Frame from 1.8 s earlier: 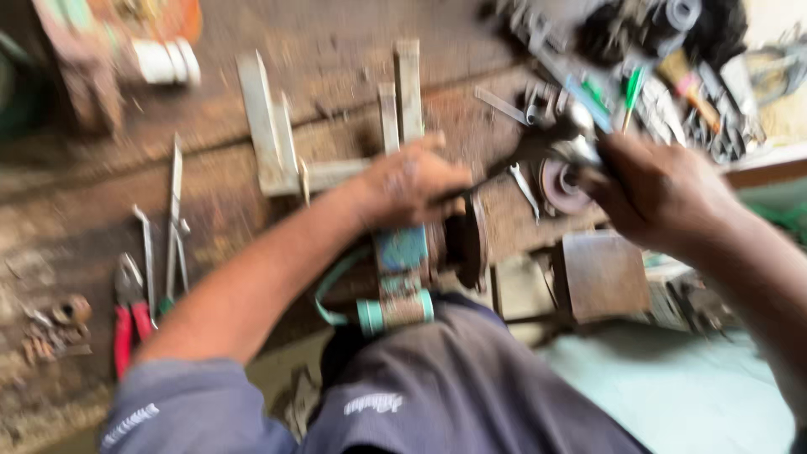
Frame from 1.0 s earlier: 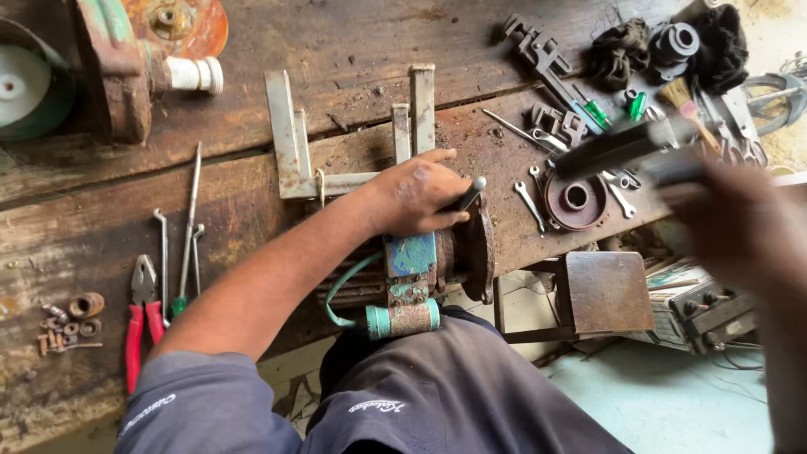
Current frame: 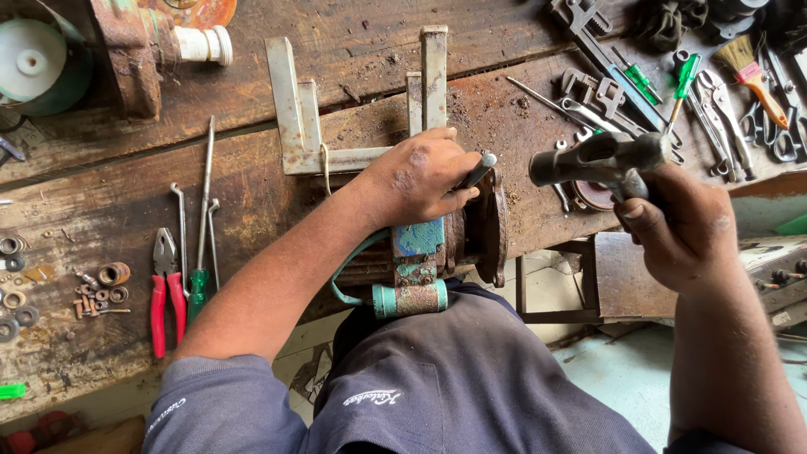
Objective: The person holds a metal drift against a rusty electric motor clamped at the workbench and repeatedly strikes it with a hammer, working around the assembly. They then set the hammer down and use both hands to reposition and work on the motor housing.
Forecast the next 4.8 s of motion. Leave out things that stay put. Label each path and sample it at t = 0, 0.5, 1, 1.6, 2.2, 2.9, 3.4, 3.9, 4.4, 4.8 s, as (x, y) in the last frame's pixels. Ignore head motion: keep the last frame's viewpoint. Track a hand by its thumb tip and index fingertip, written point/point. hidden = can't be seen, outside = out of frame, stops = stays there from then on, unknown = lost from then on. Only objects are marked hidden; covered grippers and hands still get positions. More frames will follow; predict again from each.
ball-peen hammer: (605, 161) (591, 162) (601, 132) (610, 165) (592, 160) (718, 59) outside (778, 40) (635, 117) (603, 138)
metal drift punch: (478, 172) (483, 168) (467, 149) (486, 156) (475, 155) (494, 160) (488, 155) (486, 147) (487, 155) (485, 167)
left hand: (471, 197)/(462, 175) (473, 195)/(465, 183) (471, 180)/(462, 179) (481, 187)/(477, 176) stops
right hand: (626, 202)/(616, 179) (610, 199)/(612, 184) (632, 176)/(621, 156) (627, 217)/(616, 193) (611, 203)/(599, 182) (649, 155)/(650, 146) (659, 118)/(662, 104) (736, 112)/(730, 87) (663, 163)/(677, 151) (630, 179)/(643, 159)

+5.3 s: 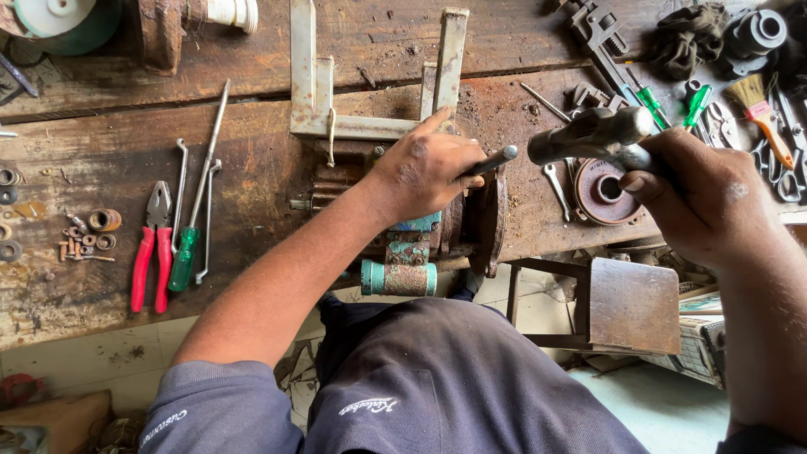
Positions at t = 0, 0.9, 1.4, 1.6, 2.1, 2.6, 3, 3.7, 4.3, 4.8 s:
ball-peen hammer: (599, 136) (682, 100) (619, 124) (731, 84) (642, 163) (612, 166) (748, 54) (765, 60) (693, 134) (628, 152)
metal drift punch: (490, 161) (491, 147) (486, 154) (483, 150) (476, 156) (476, 161) (491, 155) (489, 156) (484, 145) (482, 147)
right hand: (630, 179)/(645, 158) (699, 149)/(692, 134) (666, 138)/(668, 147) (759, 141)/(748, 133) (667, 205)/(678, 196) (640, 208)/(652, 194) (647, 162)/(665, 145) (725, 145)/(716, 125) (703, 183)/(702, 150) (652, 200)/(664, 174)

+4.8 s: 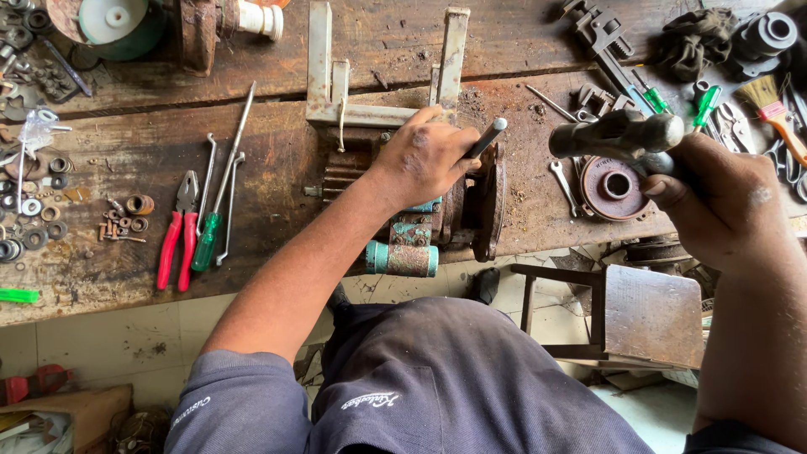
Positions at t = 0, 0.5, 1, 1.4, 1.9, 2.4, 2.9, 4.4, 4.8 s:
ball-peen hammer: (624, 136) (612, 141) (596, 125) outside (635, 44) (614, 97) (590, 94) (662, 73) (622, 92)
right hand: (649, 181)/(661, 156) (635, 184)/(651, 162) (630, 170)/(641, 152) (642, 40)/(645, 45) (676, 84)/(673, 72) (649, 130)/(654, 121) (639, 133)/(641, 115) (692, 117)/(706, 105) (661, 137)/(675, 122)

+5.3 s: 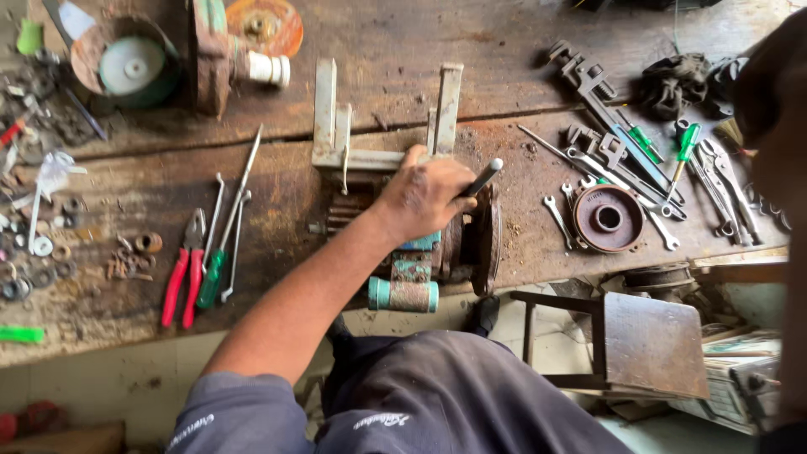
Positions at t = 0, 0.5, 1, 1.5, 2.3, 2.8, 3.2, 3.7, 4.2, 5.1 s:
ball-peen hammer: (655, 122) (713, 99) (617, 158) (609, 147) (731, 154) (606, 200) (594, 195) (535, 77) (531, 86) (520, 103)
metal drift punch: (482, 179) (476, 162) (474, 179) (480, 189) (447, 173) (437, 159) (460, 161) (480, 172) stops
left hand: (479, 202)/(464, 198) (470, 193)/(473, 177) (470, 201)/(464, 189) (470, 203)/(464, 195) (457, 192)/(461, 183) (445, 189)/(434, 173) (456, 193)/(457, 181) (463, 195)/(476, 177) (475, 201)/(482, 175) (485, 200)/(477, 186)
right hand: (603, 173)/(614, 170) (738, 152)/(720, 127) (648, 203)/(648, 170) (632, 199)/(616, 179) (748, 219)/(711, 210) (622, 229)/(606, 235) (604, 229)/(583, 228) (497, 151)/(521, 114) (499, 147)/(519, 112) (493, 160)/(513, 115)

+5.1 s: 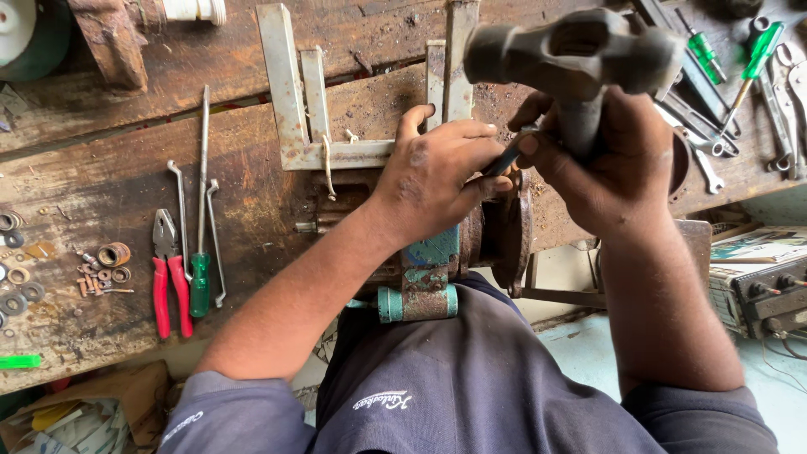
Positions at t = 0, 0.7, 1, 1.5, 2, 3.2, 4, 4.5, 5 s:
ball-peen hammer: (577, 61) (642, 59) (649, 51) (663, 37) (632, 83) (708, 53) (625, 111) outside outside
metal drift punch: (507, 155) (509, 134) (511, 136) (506, 158) (500, 141) (494, 126) (499, 126) stops
left hand: (515, 187)/(500, 157) (505, 175)/(499, 149) (506, 178)/(499, 151) (507, 175)/(500, 162) (505, 179)/(496, 151) (504, 171)/(491, 160) stops
right hand: (531, 146)/(565, 81) (753, 79)/(726, 72) (725, 64)/(718, 36) (725, 65)/(726, 33) (688, 123)/(702, 89) (739, 118)/(728, 60) (676, 157)/(679, 124) outside outside

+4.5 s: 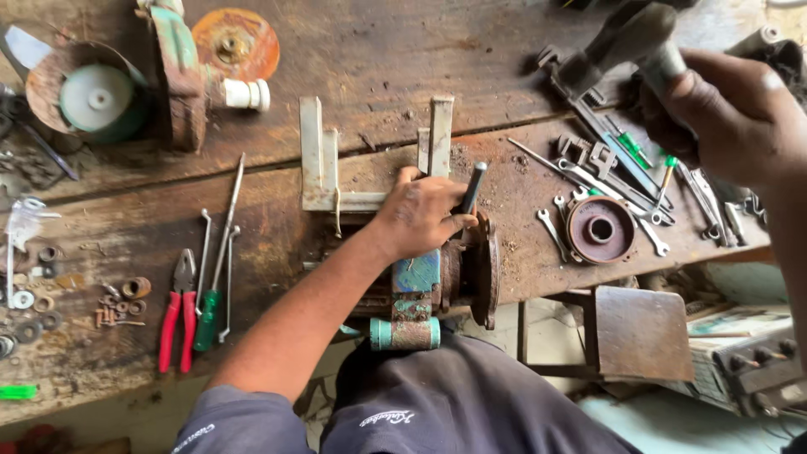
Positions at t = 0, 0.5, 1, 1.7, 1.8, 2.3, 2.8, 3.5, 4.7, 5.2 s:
ball-peen hammer: (624, 48) (684, 20) outside (646, 164) (626, 184) (623, 207) (696, 125) (664, 204) (729, 216) (783, 165)
metal drift punch: (473, 188) (475, 190) (479, 190) (470, 201) (468, 203) (468, 226) (472, 217) stops
left hand: (475, 221)/(468, 206) (477, 222)/(469, 209) (477, 225)/(471, 209) (478, 229)/(472, 204) (478, 229)/(471, 206) (472, 246)/(465, 217) (474, 239)/(468, 217) (476, 241)/(469, 212) (481, 233)/(467, 218) (479, 234)/(469, 212)
right hand: (659, 99)/(644, 108) (621, 66)/(616, 60) (621, 59)/(633, 64) (667, 202)/(638, 185) (652, 221)/(625, 204) (637, 246)/(610, 230) (668, 214)/(672, 183) (683, 241)/(697, 191) (731, 285)/(720, 237) (778, 272)/(759, 211)

